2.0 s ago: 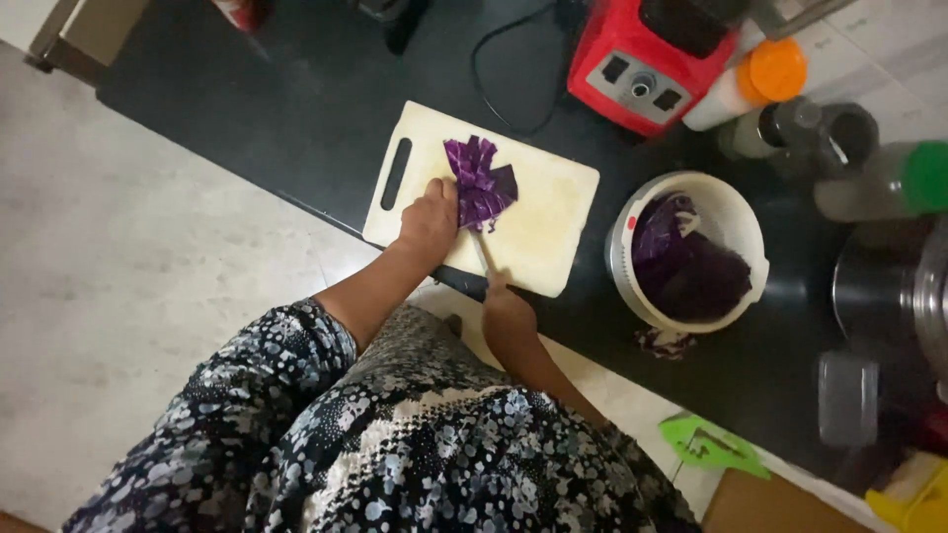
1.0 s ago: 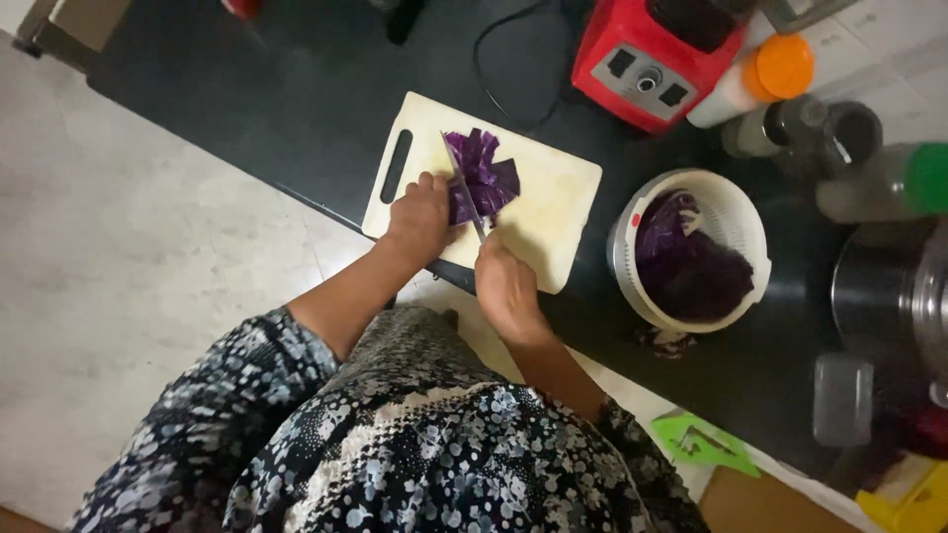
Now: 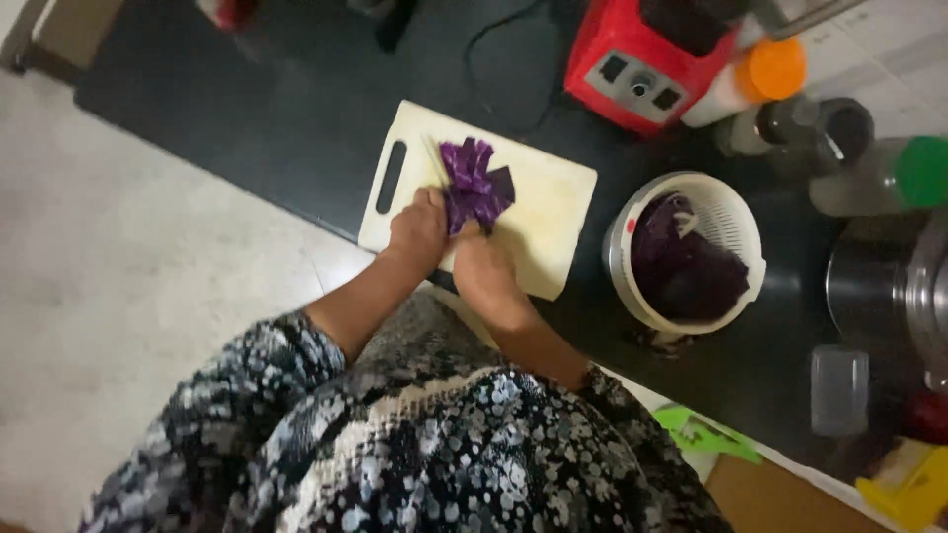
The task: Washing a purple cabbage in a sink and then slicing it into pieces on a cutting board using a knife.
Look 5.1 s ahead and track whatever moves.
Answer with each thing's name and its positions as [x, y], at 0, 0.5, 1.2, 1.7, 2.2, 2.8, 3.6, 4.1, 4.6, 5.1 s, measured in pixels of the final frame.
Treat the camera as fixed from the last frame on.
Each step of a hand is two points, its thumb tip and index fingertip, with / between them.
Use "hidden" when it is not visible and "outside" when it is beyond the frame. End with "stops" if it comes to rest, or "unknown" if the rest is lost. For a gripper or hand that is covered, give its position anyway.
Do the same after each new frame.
kitchen knife with black handle: [452, 195] [456, 211] [465, 236] [478, 265] [490, 278] [453, 220] [440, 202] [439, 217] [440, 215] [452, 230]
left hand: [440, 225]/[430, 199] [439, 228]/[432, 204] [442, 233]/[432, 203] [444, 242]/[429, 199] [456, 260]/[429, 206] [454, 243]/[433, 211] [439, 231]/[428, 214] [437, 236]/[428, 219] [441, 237]/[428, 208] [451, 253]/[433, 213]
right hand: [471, 251]/[475, 237] [476, 266]/[477, 254] [479, 286]/[483, 259] [497, 330]/[500, 312] [506, 343]/[511, 326] [473, 276]/[478, 273] [463, 263]/[466, 254] [464, 276]/[466, 260] [472, 273]/[473, 249] [477, 295]/[482, 265]

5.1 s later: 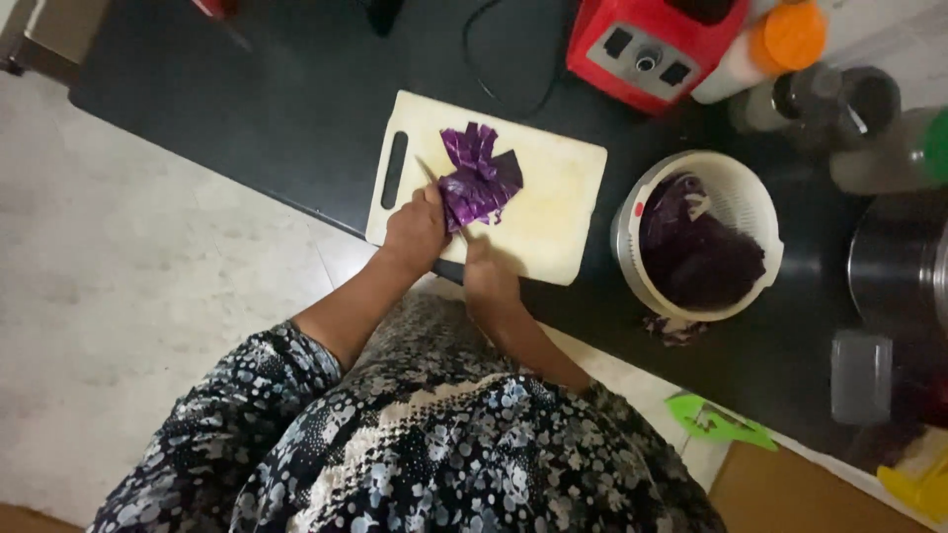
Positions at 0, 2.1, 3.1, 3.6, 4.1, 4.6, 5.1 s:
kitchen knife with black handle: [449, 212] hidden [837, 420] [787, 442] [772, 418] [743, 415] [737, 414]
purple cabbage wedge with white core: [721, 269] [721, 269] [721, 269] [755, 280] [757, 271] [721, 281] [741, 297]
white plastic colander bowl: [701, 235] [701, 235] [701, 235] [701, 235] [695, 246] [680, 239] [692, 246]
left hand: [449, 235]/[428, 195] [413, 233]/[383, 171] [692, 276]/[731, 228] [752, 340]/[785, 250] [770, 319]/[778, 239] [761, 299]/[743, 211] [730, 325]/[782, 261]
right hand: [476, 277]/[480, 247] [698, 234]/[655, 227] [767, 448]/[760, 466] [738, 463]/[728, 483] [727, 445]/[717, 460] [698, 445]/[690, 453] [694, 444]/[684, 452]

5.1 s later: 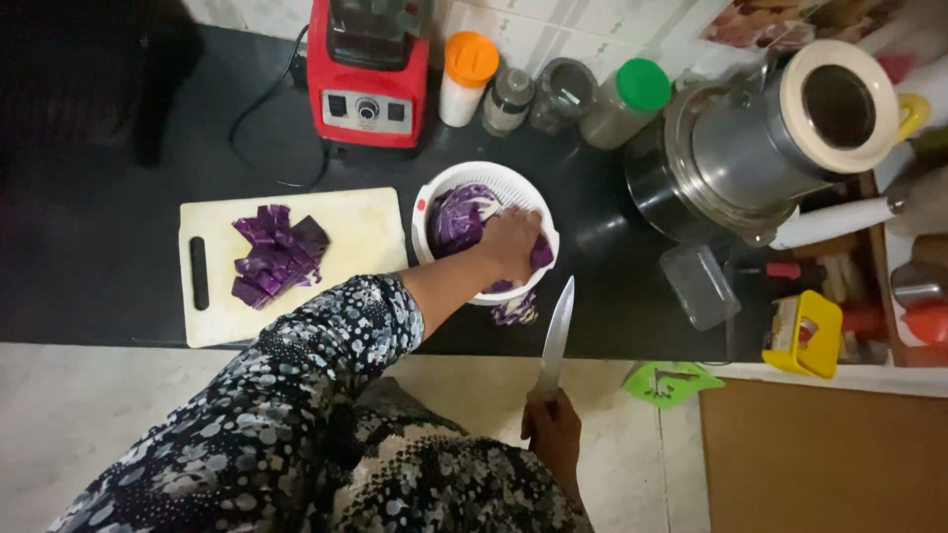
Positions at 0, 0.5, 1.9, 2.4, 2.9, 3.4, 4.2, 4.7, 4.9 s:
kitchen knife with black handle: [554, 351] [550, 347] [461, 281] [381, 258] [375, 225] [377, 228] [357, 258] [339, 247] [327, 233]
purple cabbage wedge with white core: [533, 256] [505, 270] [409, 229] [321, 289] [306, 263] [303, 231] [324, 231] stops
white plastic colander bowl: [484, 232] [486, 232] [503, 222] stops
left hand: [525, 281]/[538, 214] [484, 292]/[516, 258] [417, 267]/[411, 184] [320, 324]/[312, 244] [298, 263]/[287, 238] [313, 236]/[292, 205] [328, 239]/[307, 213] [324, 242]/[305, 221] [324, 241]/[303, 223]
right hand: [530, 394]/[528, 406] [526, 390]/[524, 401] [450, 303]/[428, 293] [349, 295]/[352, 294] [328, 272]/[353, 248] [370, 270]/[378, 261] [365, 308]/[371, 306] [347, 287]/[356, 283] [339, 269]/[351, 264]

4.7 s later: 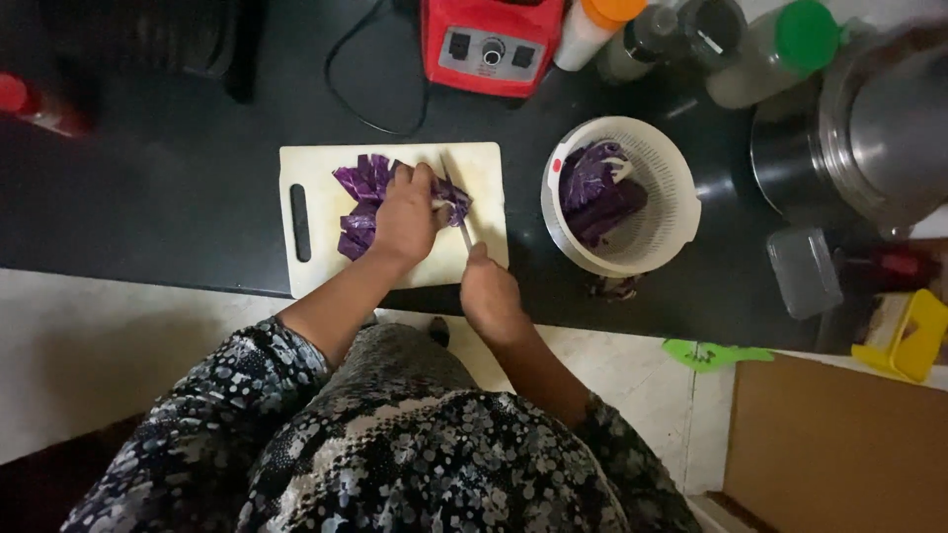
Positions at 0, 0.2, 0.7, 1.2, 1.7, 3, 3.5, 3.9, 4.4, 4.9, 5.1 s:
kitchen knife with black handle: [462, 219] [450, 202] [437, 197] [435, 202] [442, 225] [454, 249] [447, 248] [441, 241] [450, 240] [450, 239] [435, 225]
purple cabbage wedge with white core: [447, 200] [447, 202] [442, 200] [440, 206] [435, 213] [429, 224] [433, 220] [436, 219] [436, 216] stops
left hand: [445, 212]/[428, 187] [443, 210]/[424, 189] [437, 211]/[419, 186] [435, 215]/[418, 195] [430, 217]/[414, 197] [444, 262]/[421, 233] [427, 264]/[409, 218] [424, 259]/[417, 244] [421, 251]/[416, 241] stops
right hand: [473, 265]/[473, 257] [465, 245]/[468, 235] [452, 238]/[453, 234] [446, 240]/[450, 238] [459, 244]/[460, 260] [464, 301]/[470, 289] [478, 296]/[479, 285] [475, 297]/[471, 280] [478, 303]/[476, 278] [480, 303]/[477, 284] [465, 273]/[467, 246]

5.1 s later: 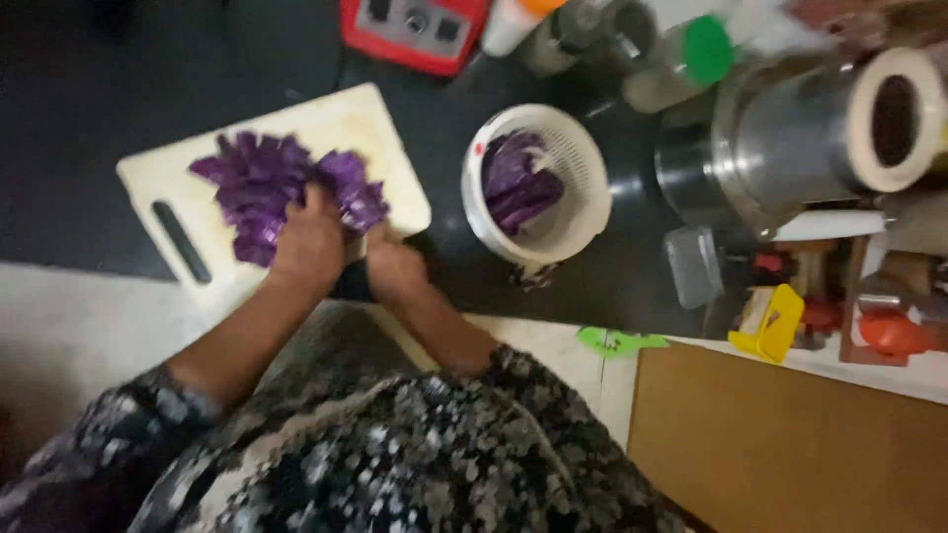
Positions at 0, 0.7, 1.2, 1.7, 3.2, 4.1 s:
kitchen knife with black handle: [350, 207] [367, 235] [384, 258] [352, 241] [359, 250] [352, 254]
left hand: [328, 233]/[323, 216] [330, 235]/[323, 218] [334, 246]/[312, 196] [321, 245]/[313, 213] [309, 239]/[304, 224] [297, 235]/[301, 215]
right hand: [381, 259]/[384, 232] [403, 289]/[398, 260] [419, 317]/[423, 314] [387, 288]/[385, 276] [394, 307]/[391, 277] [396, 320]/[390, 300]

